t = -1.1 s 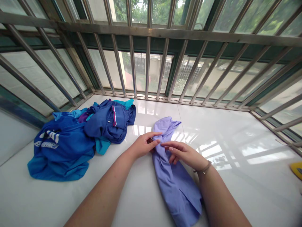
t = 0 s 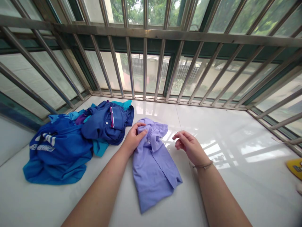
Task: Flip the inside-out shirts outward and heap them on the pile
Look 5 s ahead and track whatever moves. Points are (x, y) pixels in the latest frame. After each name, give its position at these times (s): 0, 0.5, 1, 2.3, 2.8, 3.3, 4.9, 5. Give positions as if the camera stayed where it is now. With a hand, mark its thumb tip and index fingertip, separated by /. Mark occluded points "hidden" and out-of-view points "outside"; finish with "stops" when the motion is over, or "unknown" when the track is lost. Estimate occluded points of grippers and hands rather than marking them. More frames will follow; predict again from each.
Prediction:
lavender printed T-shirt: (154, 164) (155, 169) (158, 160) (163, 146) (168, 135) (168, 136) hidden (105, 116)
left hand: (148, 131)/(145, 126) (148, 135)/(147, 127) (138, 129)/(135, 123) (142, 126)/(145, 124) (139, 125)/(137, 125) (159, 147)/(165, 146) unknown
right hand: (178, 134)/(175, 137) (170, 144)/(166, 140) (190, 129)/(192, 127) (195, 128)/(192, 126) (210, 131)/(216, 133) (171, 143)/(168, 142) (181, 135)/(172, 134) (179, 135)/(172, 134)

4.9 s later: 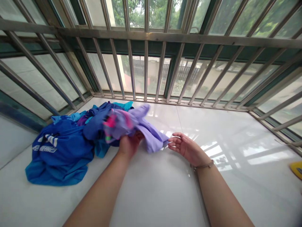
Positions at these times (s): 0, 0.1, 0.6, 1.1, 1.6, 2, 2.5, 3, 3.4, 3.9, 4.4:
lavender printed T-shirt: hidden (106, 118) (113, 122) stops
right hand: (182, 137)/(173, 135) (179, 137)/(172, 135) (170, 142)/(170, 133) (168, 139)/(170, 131) (168, 139)/(170, 130) (167, 139)/(170, 131) (167, 223)/(168, 194) (169, 226)/(169, 195) stops

